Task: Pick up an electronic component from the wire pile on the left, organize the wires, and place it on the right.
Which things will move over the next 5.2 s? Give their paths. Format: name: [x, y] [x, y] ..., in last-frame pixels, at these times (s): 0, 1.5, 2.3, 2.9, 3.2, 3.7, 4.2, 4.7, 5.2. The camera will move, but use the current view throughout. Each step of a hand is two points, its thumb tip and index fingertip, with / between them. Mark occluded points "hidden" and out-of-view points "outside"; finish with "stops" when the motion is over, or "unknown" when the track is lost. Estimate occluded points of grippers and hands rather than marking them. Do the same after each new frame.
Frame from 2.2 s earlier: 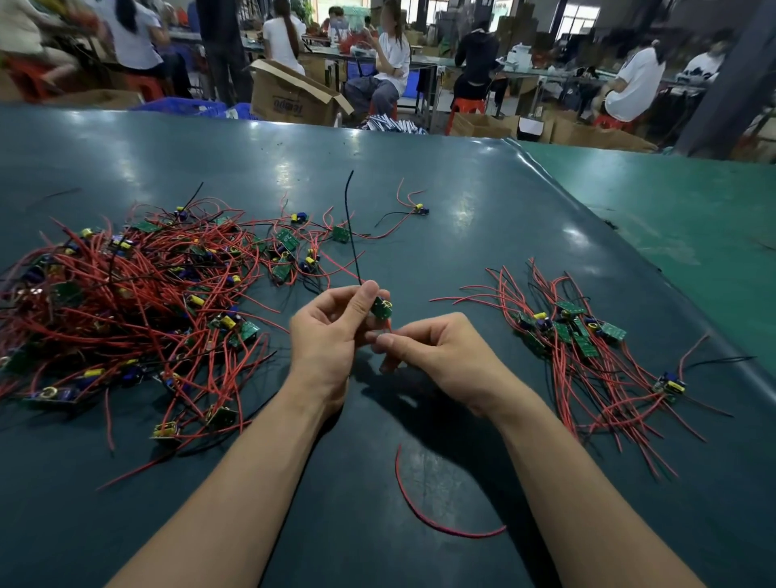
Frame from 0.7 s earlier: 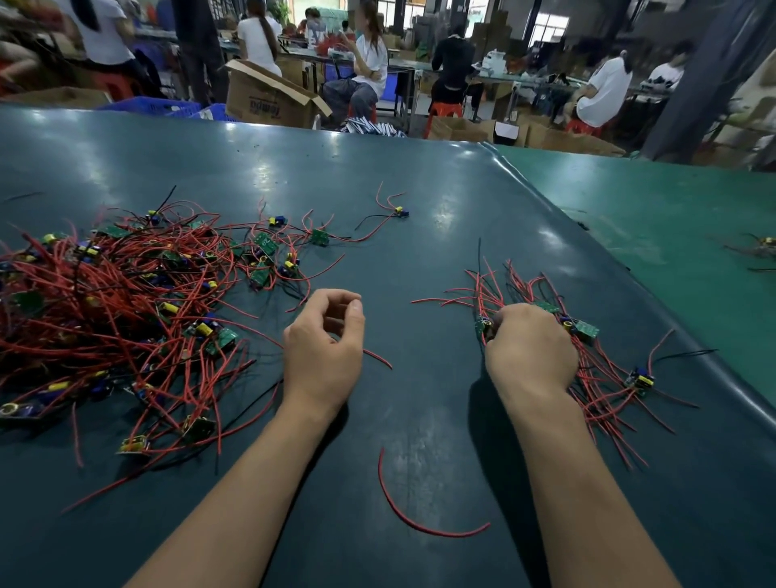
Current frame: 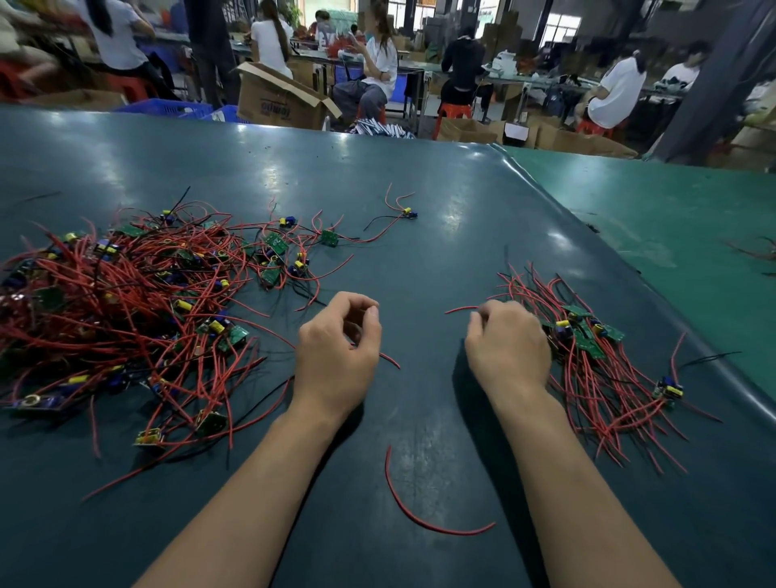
small green circuit board with red and black wires: hidden hidden hidden [363, 276] [384, 312] [388, 311] [399, 313] [404, 320] [402, 320]
left hand: [373, 308]/[376, 311] [231, 322]/[232, 338] [254, 248]/[234, 221] [380, 286]/[357, 265] [394, 323]/[387, 301] [371, 302]/[365, 301] [398, 319]/[392, 311] [397, 326]/[395, 318] [396, 326]/[394, 317]
right hand: [477, 310]/[481, 316] [424, 322]/[417, 322] [422, 322]/[415, 323] [401, 307]/[391, 298] [399, 308]/[399, 309] [428, 286]/[417, 296] [414, 295]/[407, 302] [455, 283]/[453, 280] [475, 280]/[470, 282]

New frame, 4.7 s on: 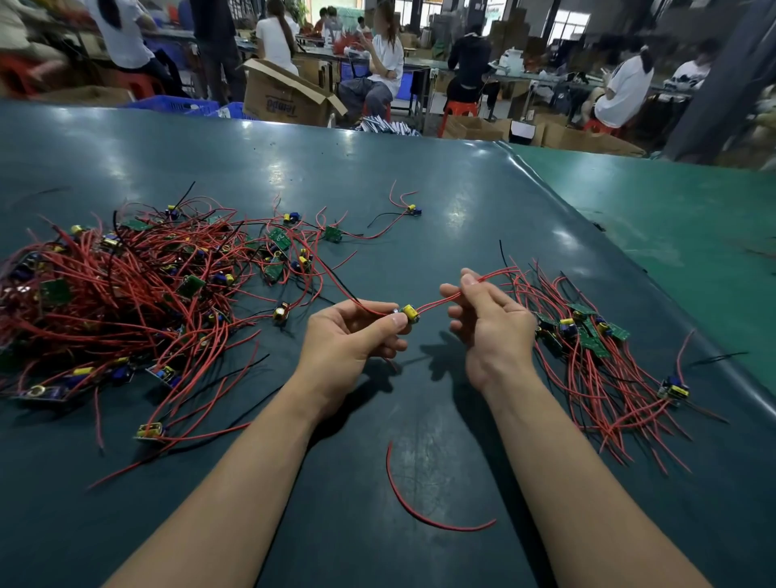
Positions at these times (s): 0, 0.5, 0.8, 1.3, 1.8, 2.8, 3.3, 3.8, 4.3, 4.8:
small green circuit board with red and black wires: [406, 315] [405, 316] [410, 319] [399, 309] [401, 313] [396, 345] [402, 344] [394, 345] [399, 359] [408, 368]
left hand: [400, 321]/[398, 313] [398, 321]/[397, 313] [403, 326]/[402, 316] [394, 317]/[390, 306] [397, 319]/[393, 311] [415, 312]/[414, 330] [413, 315]/[416, 336] [409, 318]/[413, 340] [424, 330]/[422, 354] [434, 341]/[428, 365]
right hand: [458, 279]/[456, 276] [478, 276]/[474, 278] [503, 275]/[490, 283] [536, 265]/[506, 273] [470, 277]/[457, 285] [407, 303]/[391, 317] [406, 302]/[405, 326] [406, 302]/[393, 305] [430, 295]/[422, 289] [457, 281]/[447, 281]

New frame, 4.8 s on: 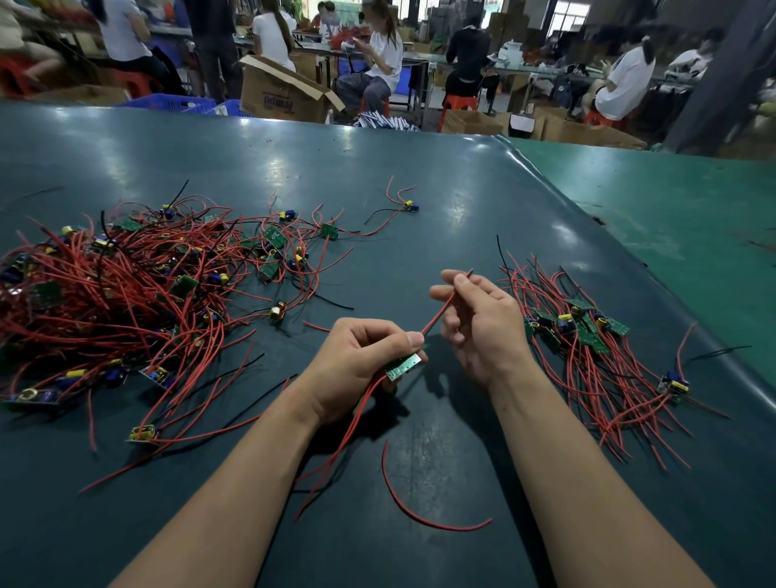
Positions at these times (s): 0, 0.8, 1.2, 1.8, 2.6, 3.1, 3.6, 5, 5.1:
small green circuit board with red and black wires: [404, 366] [407, 366] [397, 350] [402, 330] [540, 318] stops
small green circuit board with red and black wires: [276, 312] [276, 312] [276, 312] [276, 312] [276, 312] [275, 307] [280, 231] [386, 319] [389, 321]
left hand: [429, 338]/[423, 363] [429, 338]/[424, 362] [419, 322]/[418, 349] [404, 303]/[417, 325] [361, 291]/[368, 310] [282, 306]/[268, 294] [294, 234]/[290, 218] [392, 330]/[387, 304] [396, 332]/[388, 305]
right hand: [453, 278]/[443, 278] [470, 277]/[457, 272] [418, 285]/[412, 309] [380, 339]/[387, 367] [464, 285]/[449, 298] [441, 288]/[428, 309] [430, 291]/[420, 311] [406, 301]/[407, 304] [409, 297]/[411, 304]

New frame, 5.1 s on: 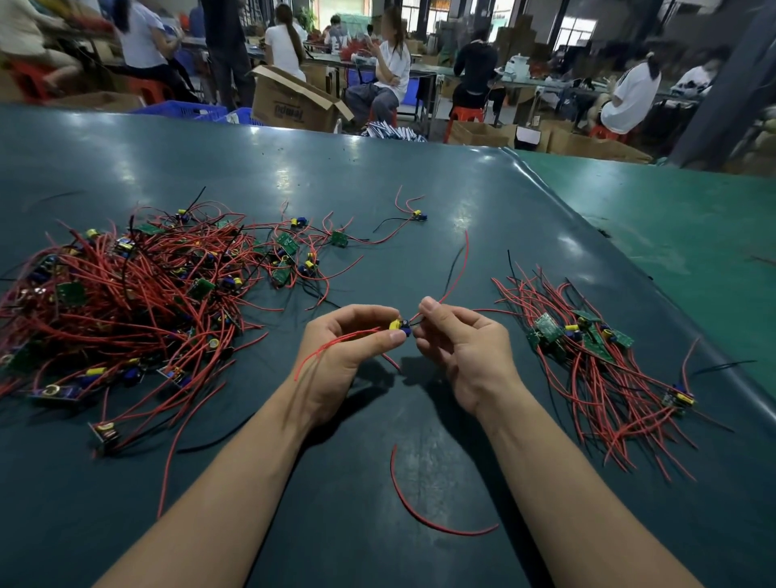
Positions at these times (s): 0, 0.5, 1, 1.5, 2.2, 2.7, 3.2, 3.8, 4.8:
small green circuit board with red and black wires: [400, 327] [403, 327] [401, 330] [395, 320] [406, 329] [406, 330] [394, 314] [396, 351] [404, 362]
left hand: [406, 339]/[399, 312] [411, 340]/[403, 314] [410, 342]/[403, 322] [405, 333]/[393, 312] [409, 343]/[403, 325] [410, 345]/[405, 326] [393, 318]/[390, 308] [410, 320]/[406, 344] [417, 337]/[414, 364]
right hand: [419, 305]/[420, 311] [467, 283]/[474, 301] [475, 290]/[480, 306] [425, 307]/[423, 312] [452, 292]/[449, 300] [473, 288]/[479, 276] [474, 298]/[477, 293] [396, 313]/[384, 327] [427, 306]/[418, 301]

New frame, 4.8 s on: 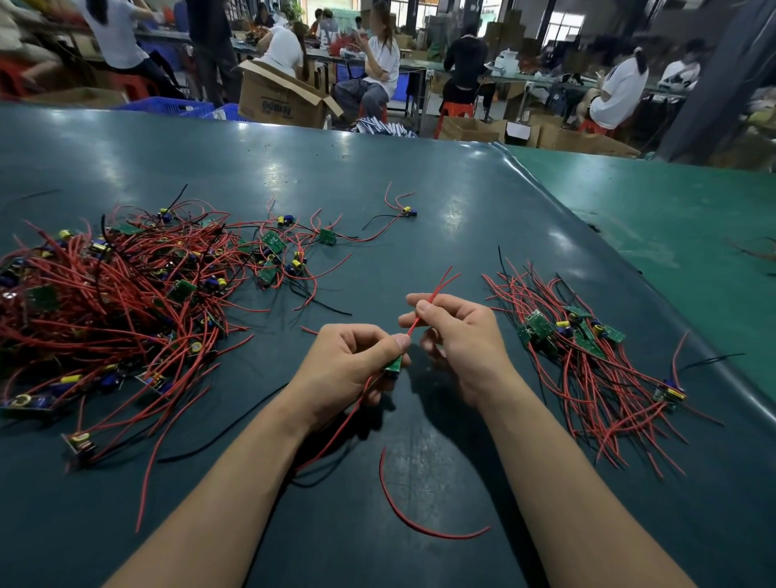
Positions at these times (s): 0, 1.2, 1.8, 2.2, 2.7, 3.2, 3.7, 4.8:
small green circuit board with red and black wires: [393, 364] [397, 373] [387, 363] [377, 347] [430, 313] hidden hidden hidden
left hand: [407, 337]/[404, 364] [415, 343]/[411, 371] [407, 339]/[403, 367] [390, 312]/[399, 337] [397, 326]/[399, 358] [349, 307]/[353, 337] [237, 277]/[224, 284] [210, 251]/[197, 253]
right hand: [417, 305]/[407, 300] [475, 277]/[449, 293] [443, 287]/[433, 296] [374, 329]/[379, 370] [430, 291]/[423, 321] [496, 290]/[479, 305] [425, 303]/[412, 314] [410, 308]/[402, 327]

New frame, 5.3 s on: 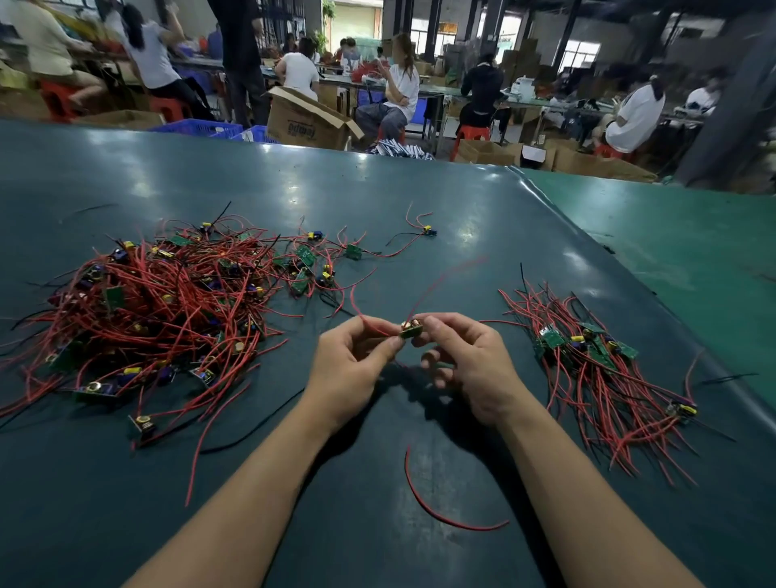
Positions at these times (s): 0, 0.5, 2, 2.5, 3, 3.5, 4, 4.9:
small green circuit board with red and black wires: hidden hidden hidden [274, 225] [400, 317] [403, 322] [405, 329] [401, 329]
right hand: [424, 318]/[414, 321] [415, 338]/[405, 323] unknown

